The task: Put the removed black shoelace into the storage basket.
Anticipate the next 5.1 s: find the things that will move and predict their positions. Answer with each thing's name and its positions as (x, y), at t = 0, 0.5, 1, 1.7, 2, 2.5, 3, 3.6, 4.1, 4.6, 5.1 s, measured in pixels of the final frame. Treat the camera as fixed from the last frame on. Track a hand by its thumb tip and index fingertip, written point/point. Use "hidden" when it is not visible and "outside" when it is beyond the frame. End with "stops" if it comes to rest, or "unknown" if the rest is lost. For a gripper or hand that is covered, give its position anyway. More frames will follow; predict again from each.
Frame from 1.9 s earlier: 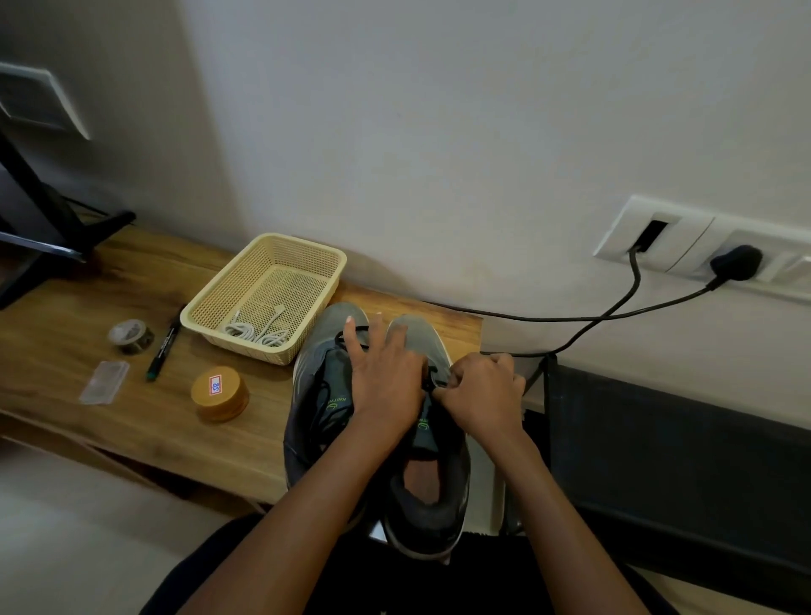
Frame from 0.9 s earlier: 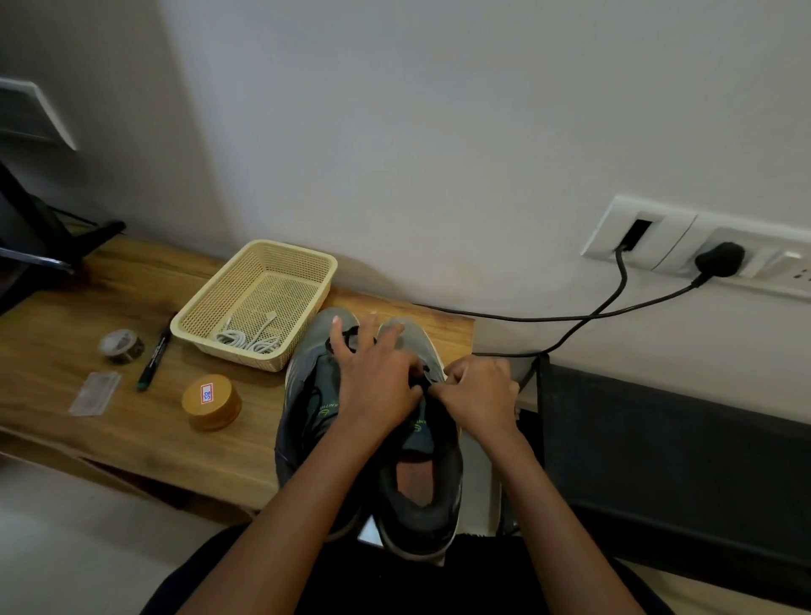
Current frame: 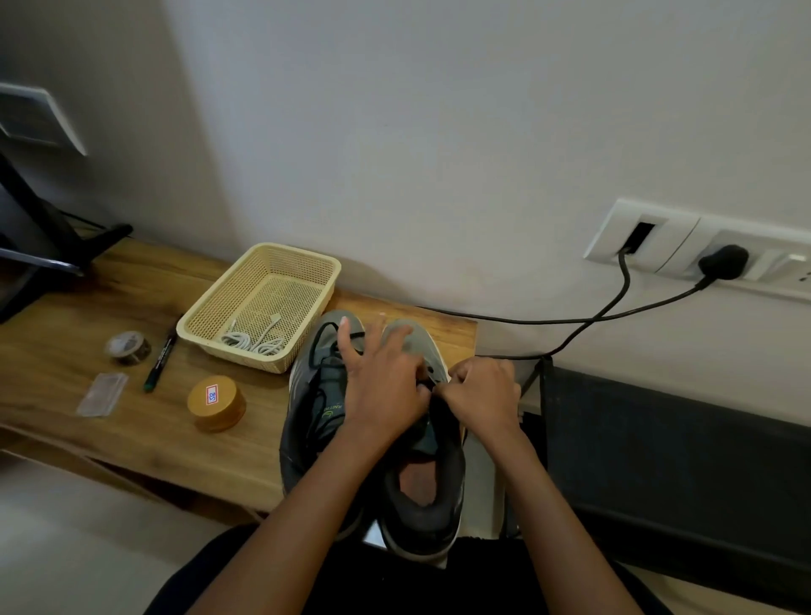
black shoelace: (427, 377) (408, 358) (426, 369) (384, 357) (407, 363) (382, 359) (390, 365) (419, 368) (395, 365) (420, 368) (393, 365)
left hand: (422, 376)/(426, 367) (360, 320)/(365, 322) (410, 342)/(412, 334) (344, 321)/(348, 320) (404, 353)/(391, 360) (389, 381)/(377, 401) (398, 384)/(386, 403) (395, 381)/(384, 401) stops
right hand: (440, 378)/(445, 381) (442, 375)/(451, 386) (441, 376)/(453, 391) (451, 381)/(465, 394) (438, 355)/(433, 363) (420, 352)/(420, 357) (426, 357)/(420, 358) (520, 327)/(511, 329) (409, 371)/(408, 370) (509, 325)/(503, 322) (414, 360)/(414, 359)

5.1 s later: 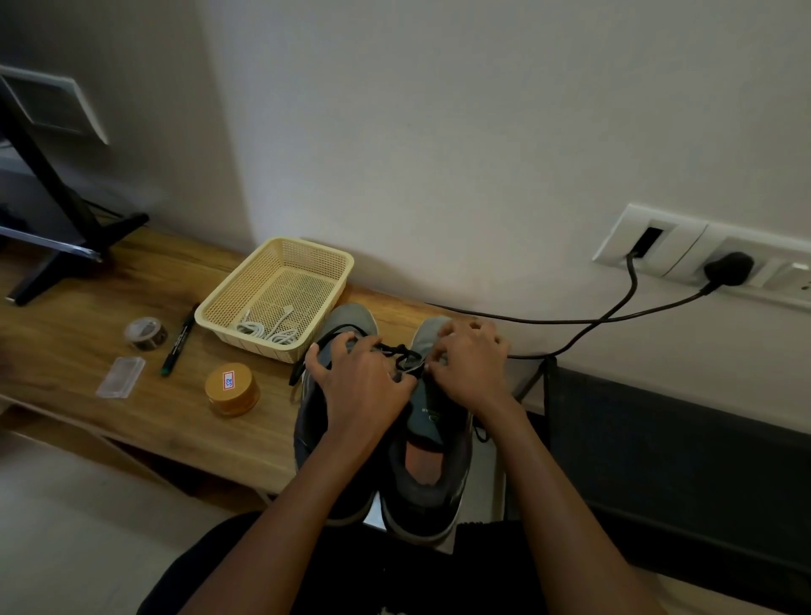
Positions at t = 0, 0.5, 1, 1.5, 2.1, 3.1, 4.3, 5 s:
black shoelace: (405, 358) (428, 361) (422, 356) (455, 354) (436, 360) (435, 352) (430, 340) (432, 357)
left hand: (406, 370)/(393, 391) (407, 371)/(396, 388) (402, 366)/(389, 385) (428, 361)/(421, 345) (425, 349)/(424, 349) (432, 355)/(431, 346) (403, 308)/(403, 309) (429, 352)/(425, 348)
right hand: (427, 353)/(426, 353) (496, 330)/(491, 311) (489, 332)/(482, 339) (477, 347)/(478, 359) (436, 358)/(454, 376) (446, 354)/(454, 360) (451, 351)/(465, 352) (444, 350)/(455, 354)

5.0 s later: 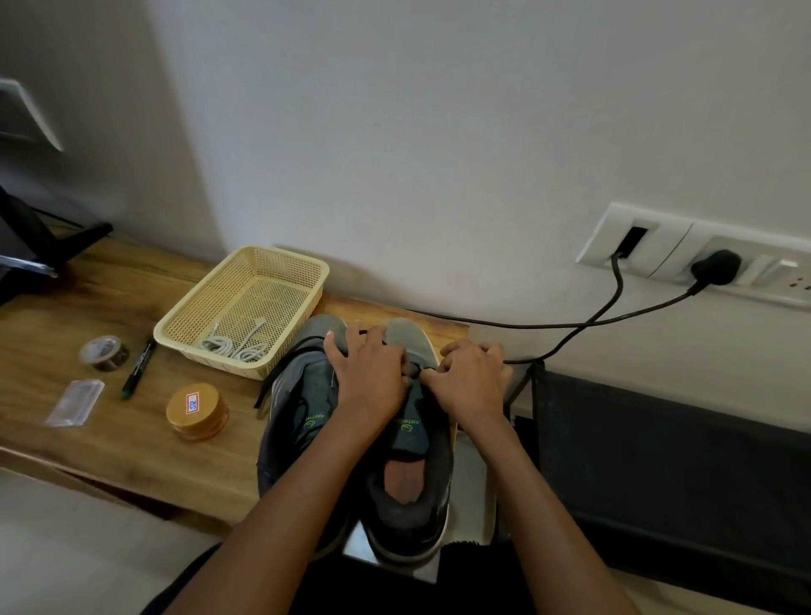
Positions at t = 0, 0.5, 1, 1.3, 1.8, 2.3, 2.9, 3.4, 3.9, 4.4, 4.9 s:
black shoelace: (412, 369) (373, 340) (337, 315) (395, 334) (306, 320) (325, 327) (355, 350) (363, 353) (353, 340) (373, 345) (368, 347)
left hand: (408, 364)/(404, 360) (310, 309)/(309, 305) (414, 366)/(408, 360) (378, 316)/(379, 315) (392, 331)/(406, 320) (410, 356)/(405, 355) (318, 301)/(316, 303) (359, 332)/(347, 324) (394, 380)/(373, 387) (386, 379)/(370, 388) (385, 379)/(367, 384)
right hand: (423, 361)/(435, 364) (431, 363)/(451, 361) (426, 360)/(446, 362) (431, 362)/(450, 366) (425, 359)/(447, 360) (421, 359)/(445, 364) (433, 364)/(448, 376) (434, 364)/(443, 373) (407, 346)/(403, 355) (457, 354)/(452, 354) (414, 357)/(410, 351)

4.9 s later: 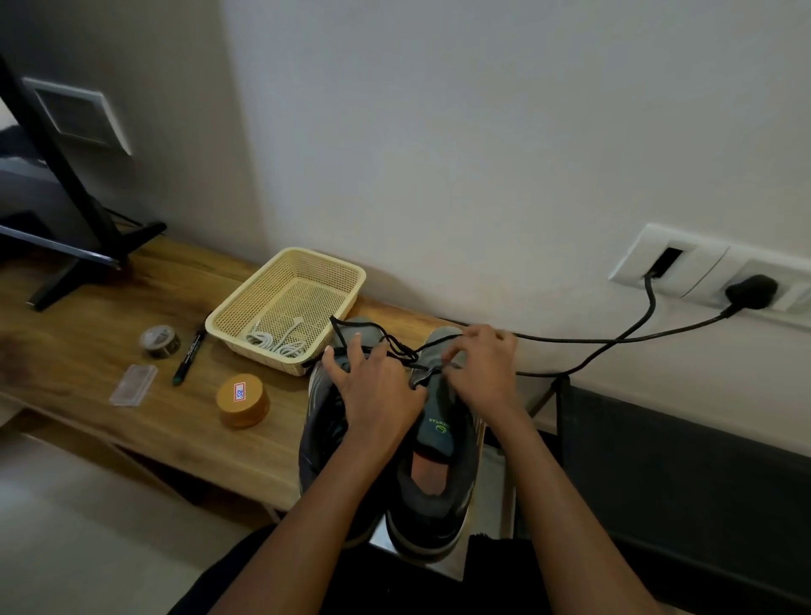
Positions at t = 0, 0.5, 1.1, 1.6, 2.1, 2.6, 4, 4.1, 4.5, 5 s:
black shoelace: (403, 350) (405, 352) (403, 349) (421, 349) (410, 349) (436, 355) (425, 358) (425, 359) (450, 356) (429, 359)
right hand: (446, 362)/(443, 357) (454, 353)/(453, 360) (456, 356)/(449, 339) (501, 343)/(498, 346) (438, 368)/(434, 359) (533, 334)/(531, 337) (447, 362)/(443, 359) (449, 353)/(449, 353) (514, 337)/(501, 339) (443, 378)/(441, 377)

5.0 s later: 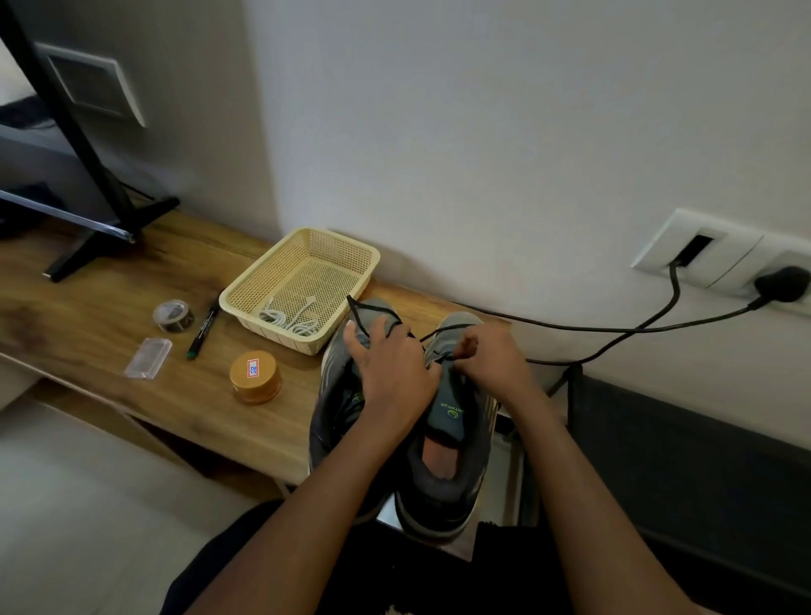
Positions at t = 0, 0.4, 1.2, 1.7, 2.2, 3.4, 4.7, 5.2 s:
black shoelace: (444, 342) (445, 331) (479, 343) (645, 370) (654, 345) (494, 448) (412, 429) (485, 473)
left hand: (433, 353)/(417, 359) (431, 353)/(416, 361) (416, 337)/(422, 343) (649, 450)/(596, 292) (509, 354)/(528, 412) (475, 472)/(510, 486) (363, 404)/(394, 380) (446, 425)/(502, 510)
right hand: (456, 362)/(455, 361) (473, 360)/(474, 361) (526, 347)/(527, 344) (651, 301)/(643, 287) (782, 239)/(760, 228) (525, 415)/(519, 417) (474, 492)/(464, 497) (506, 455)/(514, 485)

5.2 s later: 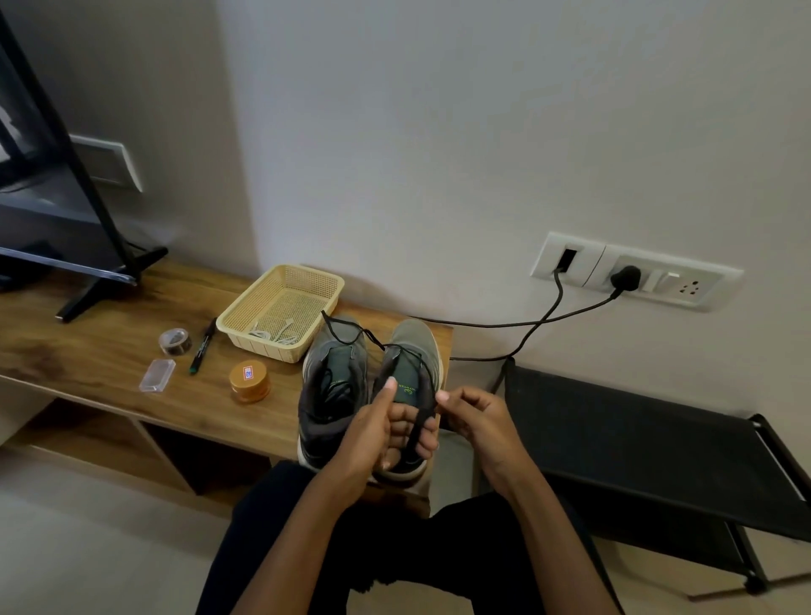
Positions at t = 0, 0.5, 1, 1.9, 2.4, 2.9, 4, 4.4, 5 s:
black shoelace: (419, 406) (379, 387) (408, 402) (386, 391) (400, 428) (372, 382) (401, 420) (389, 390) (396, 415)
left hand: (392, 379)/(433, 429) (348, 363)/(380, 359) (381, 370)/(423, 405) (341, 364)/(400, 378) (382, 377)/(422, 434) (333, 362)/(376, 356) (391, 381)/(419, 420) (349, 369)/(396, 370) (399, 406)/(408, 404)
right hand: (431, 391)/(437, 409) (412, 426)/(411, 420) (420, 398)/(411, 401) (414, 403)/(410, 398) (426, 395)/(427, 387) (411, 408)/(411, 409) (424, 400)/(420, 393) (415, 405)/(411, 399) (401, 407)/(397, 401)

